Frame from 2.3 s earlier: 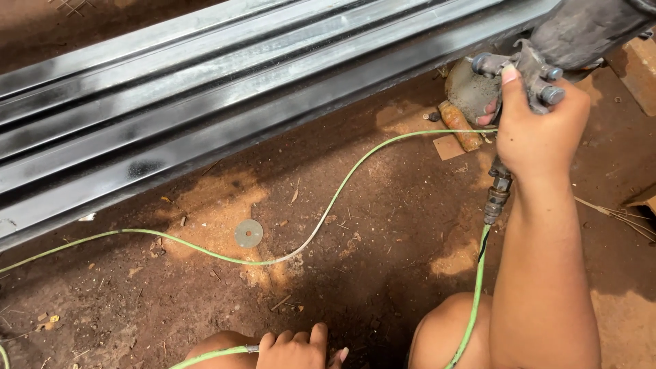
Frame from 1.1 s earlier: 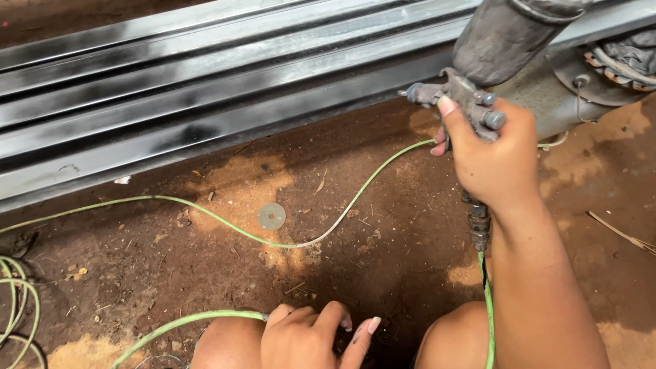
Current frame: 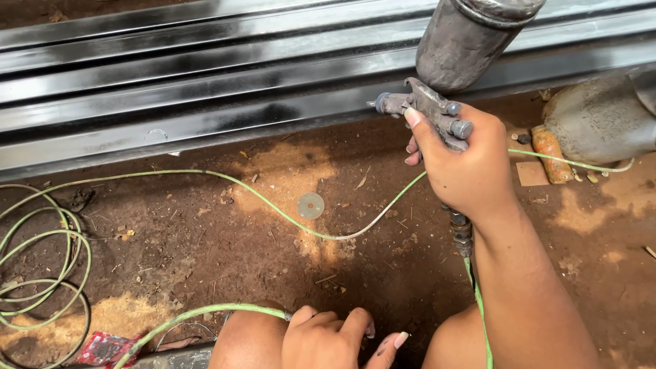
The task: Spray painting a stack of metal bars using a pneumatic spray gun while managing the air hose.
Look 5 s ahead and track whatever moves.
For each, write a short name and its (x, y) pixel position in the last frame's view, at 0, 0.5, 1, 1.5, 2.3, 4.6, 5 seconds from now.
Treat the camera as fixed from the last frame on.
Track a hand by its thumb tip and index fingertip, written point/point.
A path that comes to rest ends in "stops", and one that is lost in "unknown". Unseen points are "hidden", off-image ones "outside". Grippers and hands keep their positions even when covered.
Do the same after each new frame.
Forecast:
pneumatic spray gun with paint cup: (441, 98) (404, 102) (365, 112) (456, 98) (557, 91) outside (650, 70)
green air hose: (261, 310) (257, 314) (264, 316) (279, 305) (303, 295) outside outside
left hand: (401, 335)/(361, 334) (395, 337)/(351, 338) (408, 344)/(359, 343) (421, 343)/(376, 341) (437, 340)/(399, 331) outside outside
right hand: (412, 113)/(417, 144) (380, 118)/(389, 151) (345, 135)/(354, 160) (429, 108)/(428, 135) (522, 94)/(509, 106) outside (608, 91)/(601, 112)

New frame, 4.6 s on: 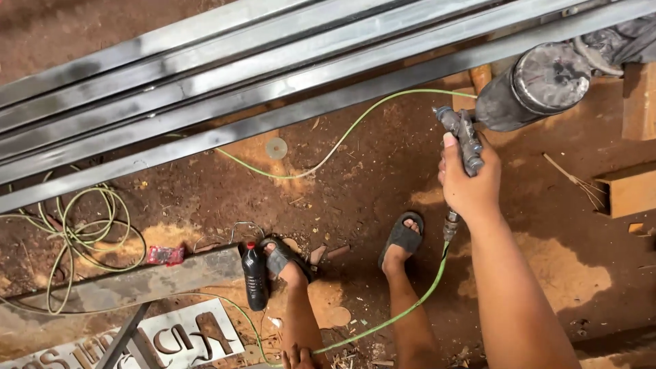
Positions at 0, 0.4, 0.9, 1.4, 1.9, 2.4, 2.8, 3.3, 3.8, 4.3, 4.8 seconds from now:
pneumatic spray gun with paint cup: (480, 121) (432, 137) (371, 144) (318, 154) (271, 168) (272, 162) (301, 155) (339, 143) (400, 132) (451, 157) (472, 177)
green air hose: (328, 348) (330, 346) (332, 347) (327, 347) (327, 347) (327, 346) (331, 345) (333, 343) (335, 342) (361, 314) (337, 330)
left hand: (320, 359)/(310, 353) (322, 352)/(306, 344) (322, 357)/(306, 342) (319, 354)/(306, 342) (318, 355)/(305, 342) (324, 356)/(305, 341) (323, 355)/(307, 341) (323, 354)/(310, 342) (325, 351)/(309, 337) (362, 277)/(364, 262) (414, 248)/(420, 241)
right hand: (450, 135)/(446, 146) (406, 151)/(407, 158) (351, 164)/(355, 170) (298, 181)/(300, 180) (258, 201)/(262, 197) (259, 194)/(263, 194) (285, 181)/(287, 172) (323, 166)/(328, 171) (377, 146)/(378, 157) (421, 175)/(410, 167) (448, 199)/(435, 177)

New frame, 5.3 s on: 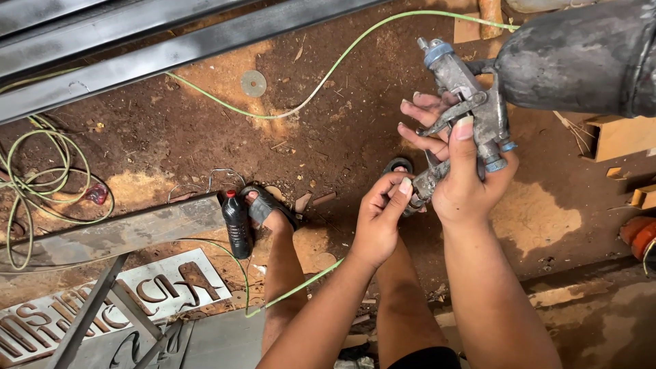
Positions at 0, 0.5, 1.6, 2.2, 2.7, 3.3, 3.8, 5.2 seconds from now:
pneumatic spray gun with paint cup: (492, 92) (496, 94) (434, 142) (420, 128) (455, 61) (410, 70) (317, 80) (316, 64)
green air hose: (336, 265) (343, 263) (255, 304) (273, 289) (321, 266) (299, 276) (273, 283) (274, 278)
left hand: (408, 186)/(416, 184) (410, 185)/(420, 186) (463, 196)/(429, 98) (462, 184)/(408, 87) (306, 297)/(292, 279) (304, 308)/(297, 292) (304, 312)/(298, 292) (306, 313)/(301, 306)
right hand: (462, 121)/(443, 99) (465, 124)/(447, 99) (404, 167)/(400, 139) (418, 177)/(392, 145) (424, 89)/(423, 103) (382, 97)/(385, 110) (302, 118)/(309, 121) (299, 86)/(304, 96)

